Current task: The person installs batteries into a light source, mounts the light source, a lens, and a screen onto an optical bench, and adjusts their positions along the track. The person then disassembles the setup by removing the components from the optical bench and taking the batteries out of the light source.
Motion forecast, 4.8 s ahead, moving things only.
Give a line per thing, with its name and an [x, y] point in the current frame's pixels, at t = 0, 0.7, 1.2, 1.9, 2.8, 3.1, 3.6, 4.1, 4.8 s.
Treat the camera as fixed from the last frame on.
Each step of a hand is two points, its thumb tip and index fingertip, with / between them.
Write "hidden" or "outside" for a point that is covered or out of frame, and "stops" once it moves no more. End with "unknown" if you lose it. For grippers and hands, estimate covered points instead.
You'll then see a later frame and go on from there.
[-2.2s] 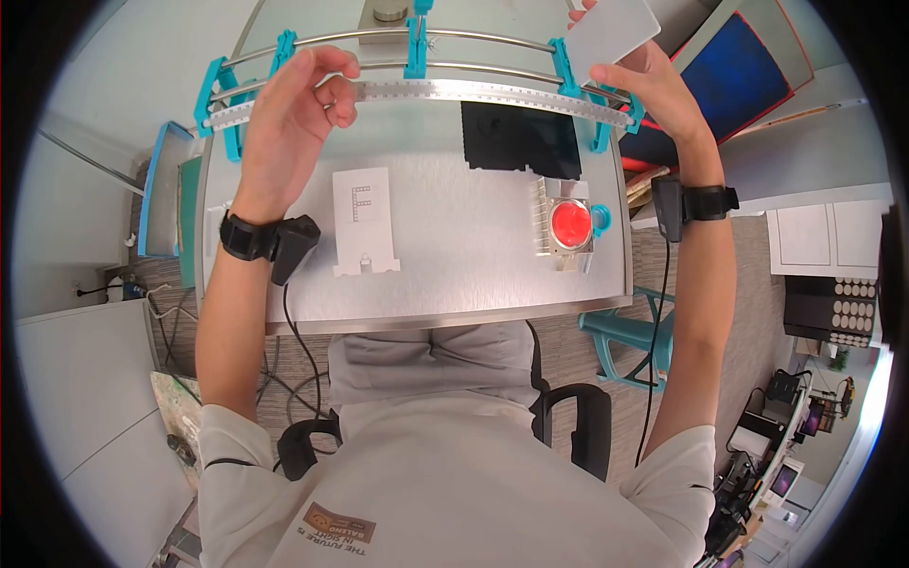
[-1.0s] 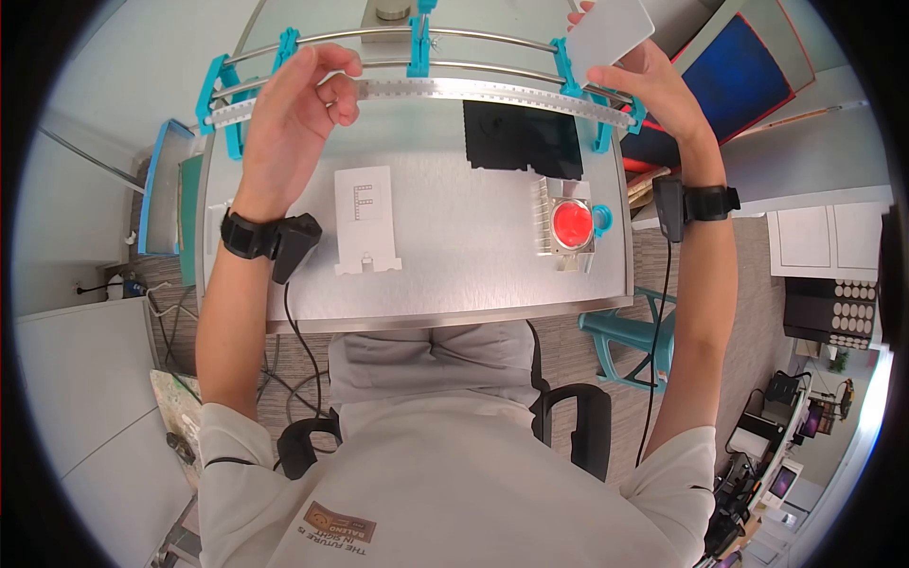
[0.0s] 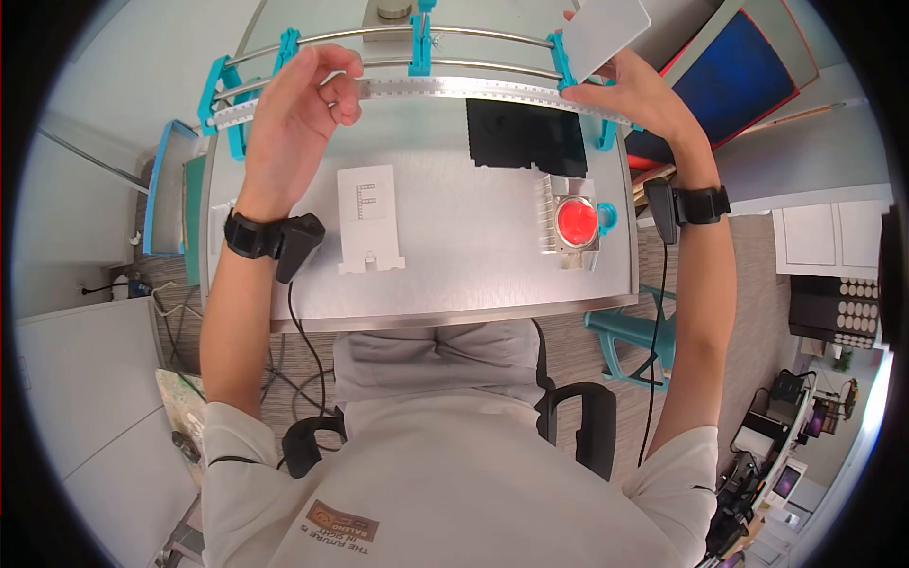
white F-pattern light source: [368, 219] [368, 219] [373, 219] [323, 217] [255, 15] stops
right hand: [565, 93]/[567, 23] [623, 149]/[625, 80] [415, 240]/[408, 202] [375, 230]/[338, 175] [390, 194]/[372, 198] stops

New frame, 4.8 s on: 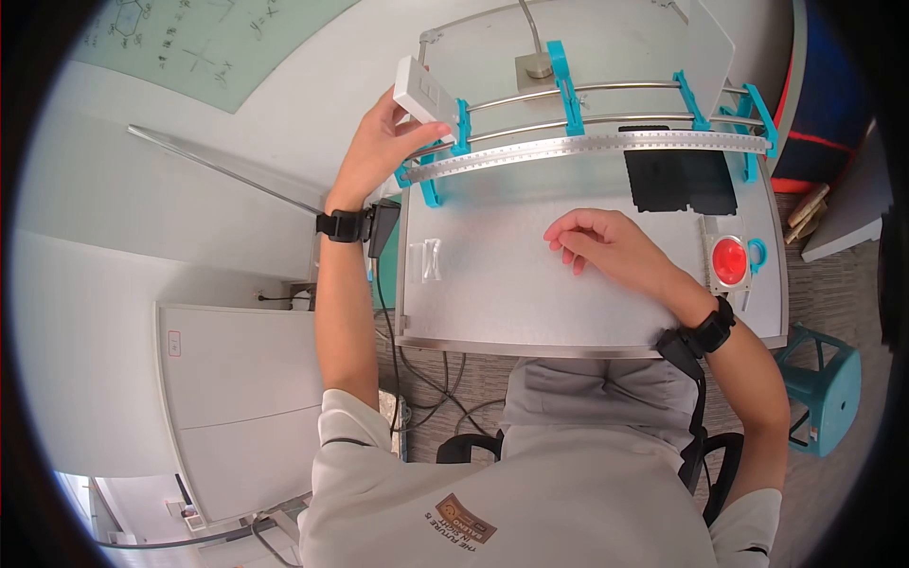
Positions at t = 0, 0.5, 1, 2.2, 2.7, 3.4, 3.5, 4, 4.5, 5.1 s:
lens in teal sliding holder: [560, 68] [560, 68] [560, 68] [566, 69] [550, 70] [563, 71] [562, 70] [533, 74] [509, 78] [495, 81]
left hand: [446, 126]/[426, 84] [444, 125]/[424, 83] [438, 130]/[416, 89] [549, 191]/[517, 217] [540, 175]/[521, 205] [534, 174]/[508, 202] [532, 174]/[505, 201] [535, 174]/[516, 199] [531, 177]/[519, 197] [530, 178]/[526, 196]
right hand: [564, 240]/[549, 244] [564, 239]/[550, 243] [564, 240]/[550, 244] [612, 165]/[583, 147] [548, 167]/[504, 131] [600, 193]/[564, 142] [601, 195]/[565, 145] [583, 208]/[555, 181] [566, 203]/[550, 188] [552, 190]/[552, 190]

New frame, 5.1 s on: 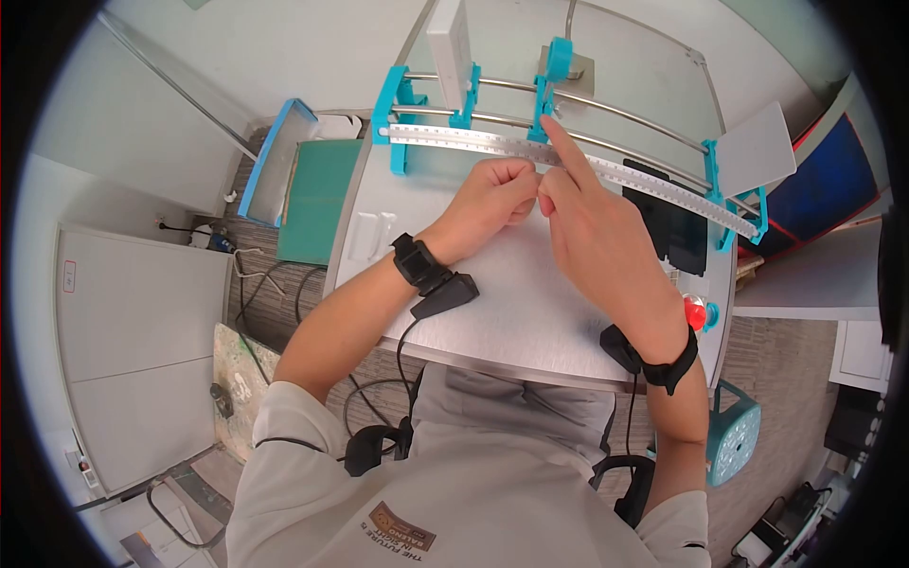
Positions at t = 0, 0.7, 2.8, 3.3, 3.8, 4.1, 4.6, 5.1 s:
lens in teal sliding holder: [557, 68] [550, 69] [673, 112] [692, 122] [704, 128] [706, 129] [694, 122] [666, 109]
left hand: [536, 181]/[527, 201] [533, 179]/[524, 199] [541, 177]/[508, 192] unknown
right hand: [565, 208]/[571, 209] [563, 209]/[567, 210] [645, 242]/[644, 225] [659, 240]/[664, 221] [666, 245]/[668, 231] [667, 244]/[670, 233] [659, 245]/[663, 225] [639, 237]/[639, 228]

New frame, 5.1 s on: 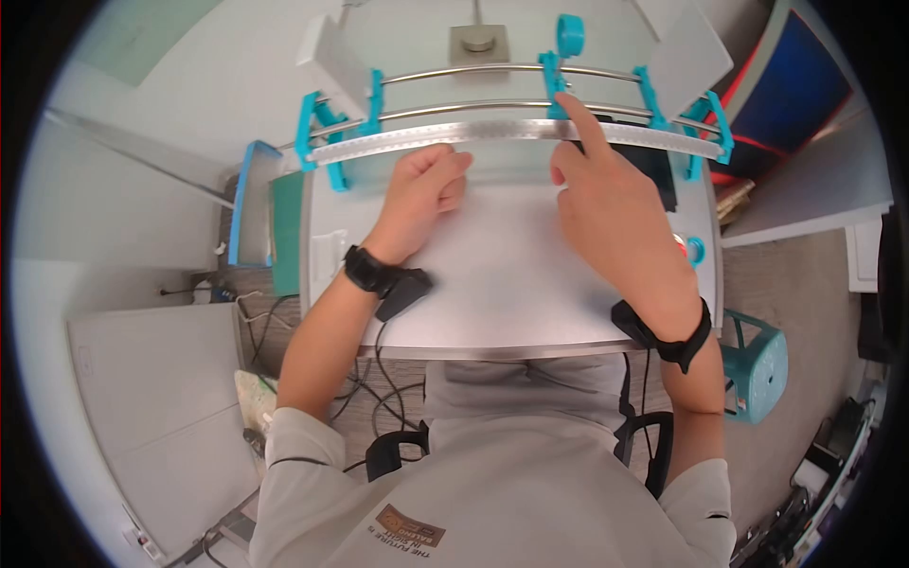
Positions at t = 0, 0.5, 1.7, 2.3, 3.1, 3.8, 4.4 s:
lens in teal sliding holder: [568, 47] [515, 44] [449, 48] [437, 51] stops
left hand: [466, 159]/[439, 182] [468, 158]/[436, 183] [461, 158]/[449, 183] [460, 161]/[447, 183] [459, 156]/[435, 183] [453, 157]/[420, 186] [469, 160]/[437, 185]
right hand: [581, 188]/[575, 179] [546, 184]/[539, 177] [498, 188]/[488, 171] [486, 180]/[486, 174] [562, 226]/[546, 196] [673, 140]/[677, 77] [664, 130]/[653, 63]

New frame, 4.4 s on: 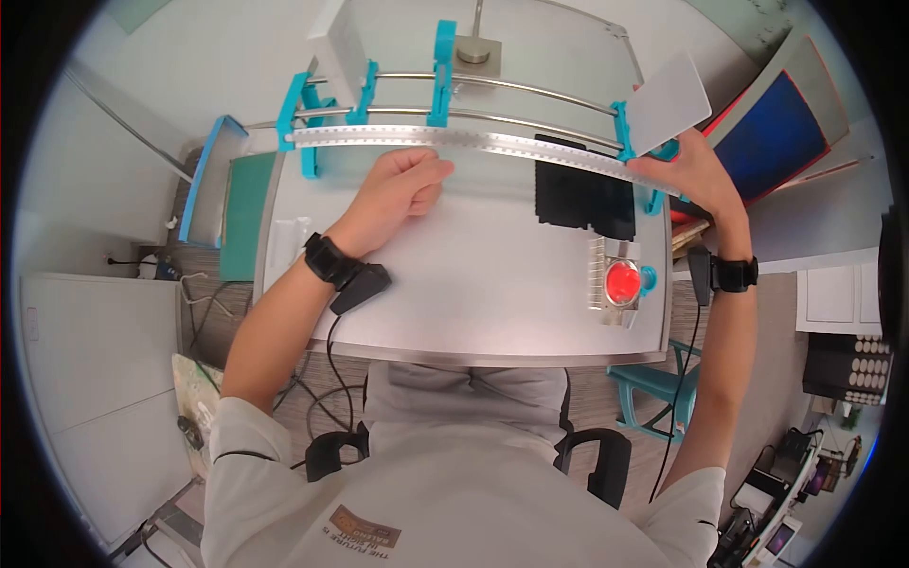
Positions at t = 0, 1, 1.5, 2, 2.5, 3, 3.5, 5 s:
white screen plate: [666, 105] [591, 76] [563, 72] [549, 66] [545, 64] [569, 70] [605, 81] [666, 110]
right hand: [636, 164]/[637, 102] [563, 143]/[576, 86] [545, 139]/[555, 63] [536, 138]/[542, 60] [535, 138]/[543, 63] [557, 143]/[559, 72] [587, 155]/[592, 76] [639, 166]/[643, 107]

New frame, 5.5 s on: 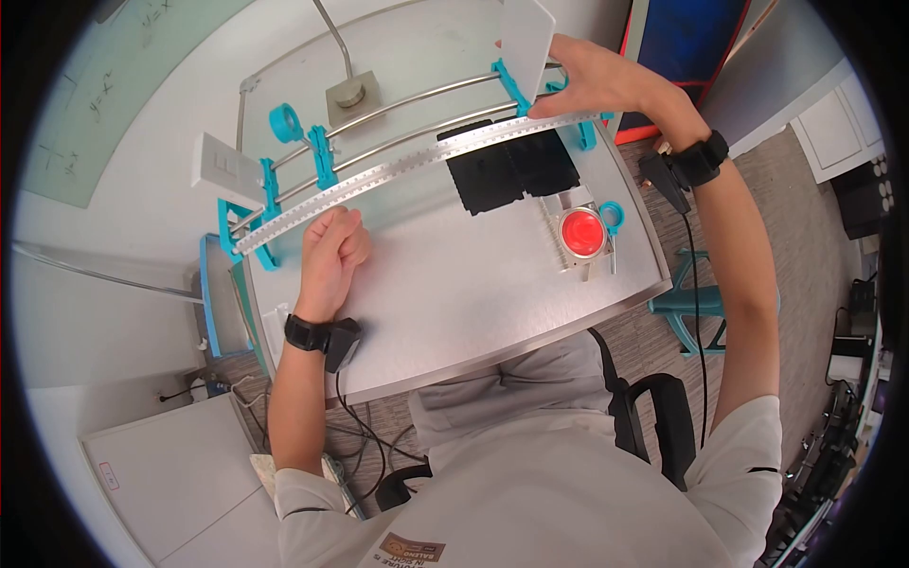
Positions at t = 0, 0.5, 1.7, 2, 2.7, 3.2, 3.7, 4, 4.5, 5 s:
lens in teal sliding holder: [291, 131] [291, 131] [293, 132] [296, 131] [307, 123] [341, 106] [365, 95] [379, 89] [403, 79] [422, 73]
left hand: [353, 209]/[337, 243] [352, 210]/[337, 243] [353, 212]/[350, 236] [351, 214]/[358, 230] [350, 211]/[340, 238] stops
right hand: [534, 113]/[524, 58] [537, 113]/[531, 61] [381, 232]/[352, 225] [377, 233]/[351, 218] [394, 242]/[389, 227] [422, 233]/[422, 227] [443, 220]/[442, 218] [455, 218]/[452, 213] [473, 212]/[471, 208] [484, 206]/[482, 202]

